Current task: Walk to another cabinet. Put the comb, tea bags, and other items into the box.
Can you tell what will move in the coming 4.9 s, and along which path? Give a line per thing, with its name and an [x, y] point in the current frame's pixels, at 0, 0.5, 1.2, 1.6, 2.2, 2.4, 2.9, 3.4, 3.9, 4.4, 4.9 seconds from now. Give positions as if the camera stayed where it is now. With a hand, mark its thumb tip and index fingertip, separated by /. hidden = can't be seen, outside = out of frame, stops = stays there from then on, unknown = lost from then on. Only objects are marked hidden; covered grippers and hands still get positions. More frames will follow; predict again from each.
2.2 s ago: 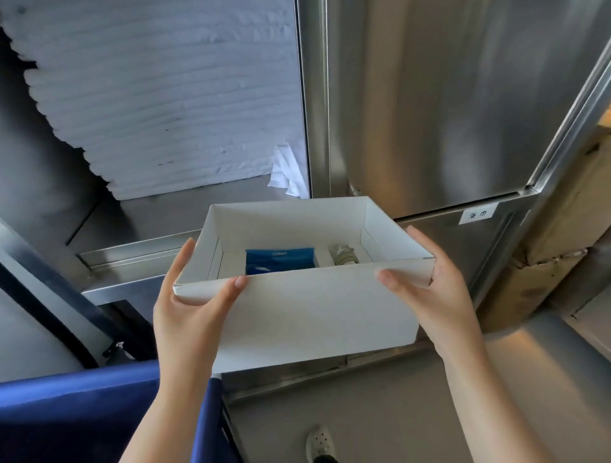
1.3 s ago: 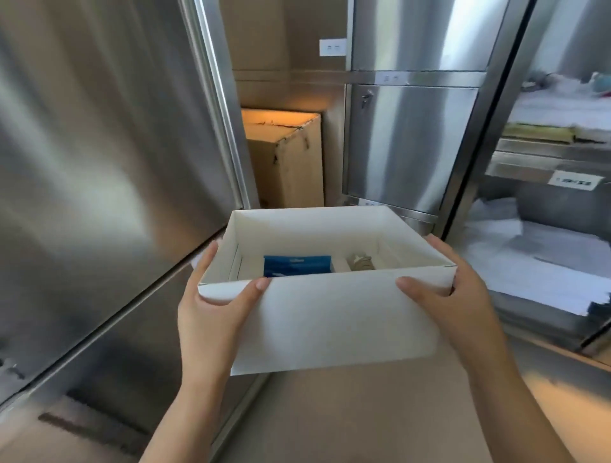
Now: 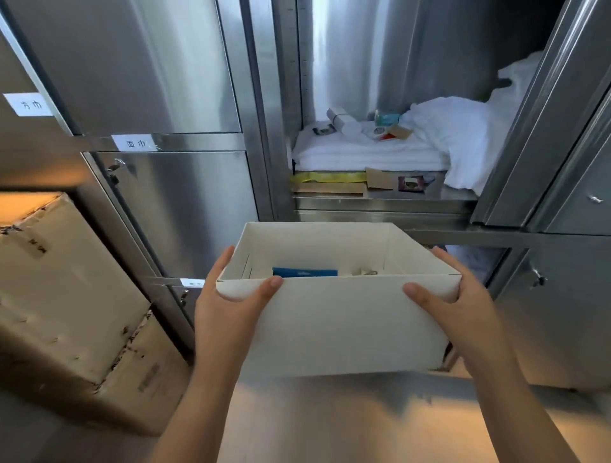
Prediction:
white cardboard box: [339, 294] [395, 236] [391, 197] [390, 196] [392, 210] [394, 225] [390, 216] [393, 215] [385, 199] stops
left hand: [277, 280]/[235, 243] [352, 223]/[317, 196] [355, 194]/[329, 174] [355, 202]/[331, 177] [356, 211]/[335, 182] [338, 194]/[325, 181] [350, 158]/[350, 148] [352, 170]/[355, 171] stops
right hand: [408, 285]/[432, 242] [452, 235]/[473, 209] [436, 203]/[459, 179] [437, 205]/[454, 182] [406, 189]/[411, 164] [407, 192]/[413, 165] [408, 188]/[412, 162] [406, 187]/[408, 165] [395, 168]/[395, 179] [396, 171]/[391, 179] [372, 175]/[361, 163]

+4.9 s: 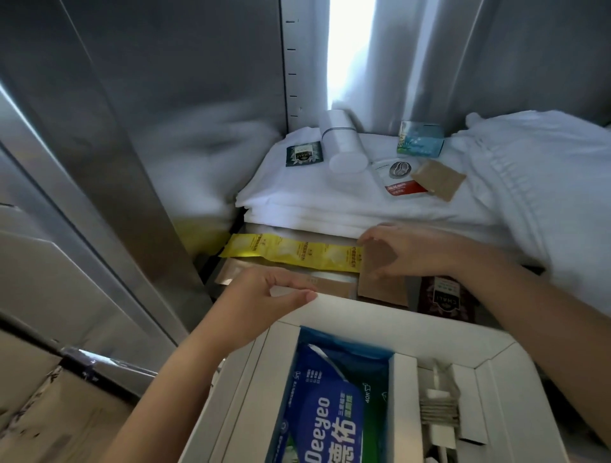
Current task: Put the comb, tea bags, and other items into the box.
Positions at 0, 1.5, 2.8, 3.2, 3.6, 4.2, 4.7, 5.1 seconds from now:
white cardboard box: [377, 391] [374, 386] [374, 390] [376, 393] [375, 395] [375, 400] [370, 417] [371, 440]
long brown Brush packet: [289, 281] [286, 279] [300, 269] [309, 264] [323, 262] [357, 233] [405, 270] [411, 366]
right hand: [368, 274]/[354, 238] [339, 287]/[346, 286] [341, 280]/[336, 258] [355, 277]/[345, 253] [354, 277]/[352, 249] [384, 252]/[380, 216] [442, 297]/[432, 247] [474, 387]/[434, 311]

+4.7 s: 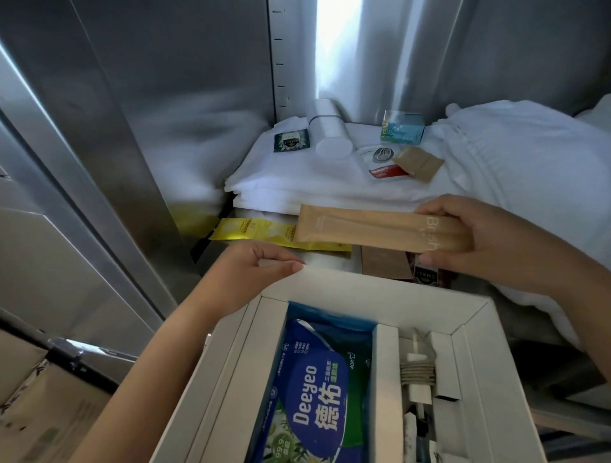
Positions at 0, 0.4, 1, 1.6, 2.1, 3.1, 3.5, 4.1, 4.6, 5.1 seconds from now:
white cardboard box: [353, 374] [354, 394] [366, 400] stops
long brown Brush packet: [382, 230] [389, 297] [343, 368] [326, 404] [302, 422] [294, 425] [297, 408] [290, 405] [281, 403] [277, 406]
right hand: [418, 262]/[409, 218] [443, 333]/[410, 271] [385, 379]/[349, 335] [366, 386]/[323, 356] [332, 373]/[299, 356] [318, 374]/[287, 350] [346, 389]/[313, 356] [347, 398]/[306, 356] [335, 390]/[292, 351] [329, 394]/[287, 350]

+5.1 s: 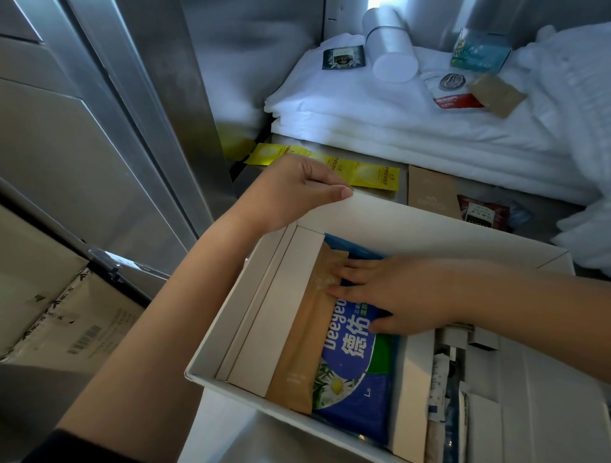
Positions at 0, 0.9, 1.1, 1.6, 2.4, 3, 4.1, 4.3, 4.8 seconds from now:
white cardboard box: [401, 337] [398, 327] [399, 323] [400, 312] [401, 312] [400, 313] [391, 324] [391, 322] [392, 329]
brown Glow Up packet: [433, 192] [433, 192] [433, 192] [433, 196] [431, 197] [432, 195] [440, 202] [432, 238] [375, 317]
right hand: [360, 326]/[320, 281] [429, 184]/[418, 162] [429, 197]/[423, 154] [425, 217]/[426, 171] [422, 225]/[426, 168] [422, 225]/[428, 163] [446, 272]/[418, 149] [445, 317]/[405, 180] [397, 370]/[335, 260]

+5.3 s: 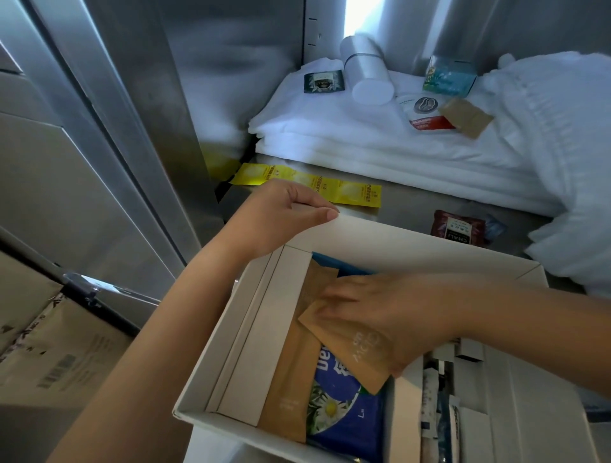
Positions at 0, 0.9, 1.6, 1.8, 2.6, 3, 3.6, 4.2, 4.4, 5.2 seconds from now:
white cardboard box: [385, 351] [385, 350] [385, 350] [387, 351] [383, 334] [390, 321] [393, 307] [393, 302] [392, 302] [394, 293]
brown Glow Up packet: [356, 327] [343, 314] [347, 296] [347, 295] [356, 296] stops
white and red coffee sachet: [427, 113] [427, 113] [427, 113] [427, 113] [427, 113] [427, 113] [427, 113] [425, 112] [415, 117] [408, 119]
small brown square packet: [466, 117] [466, 117] [466, 117] [466, 117] [466, 117] [468, 102] [472, 120] [471, 136] stops

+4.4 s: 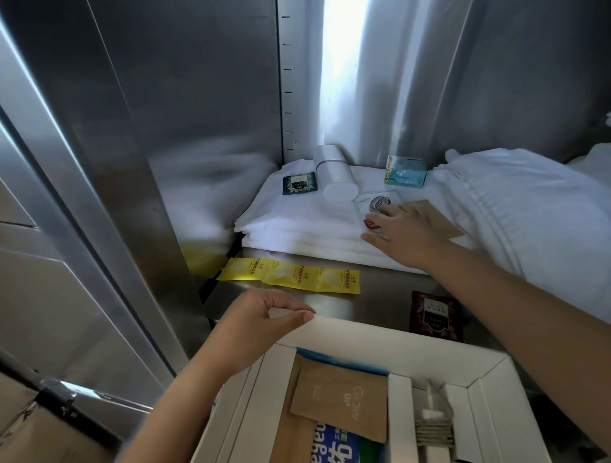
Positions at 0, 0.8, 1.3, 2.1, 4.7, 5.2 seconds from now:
white cardboard box: [372, 406] [373, 395] [373, 391] [372, 396] outside outside
white and red coffee sachet: [378, 211] [374, 211] [374, 213] [393, 175] outside outside
right hand: [362, 230]/[365, 215] [370, 237]/[370, 188] [369, 238]/[370, 194] [372, 199]/[390, 166] outside/[245, 422] outside/[299, 442]

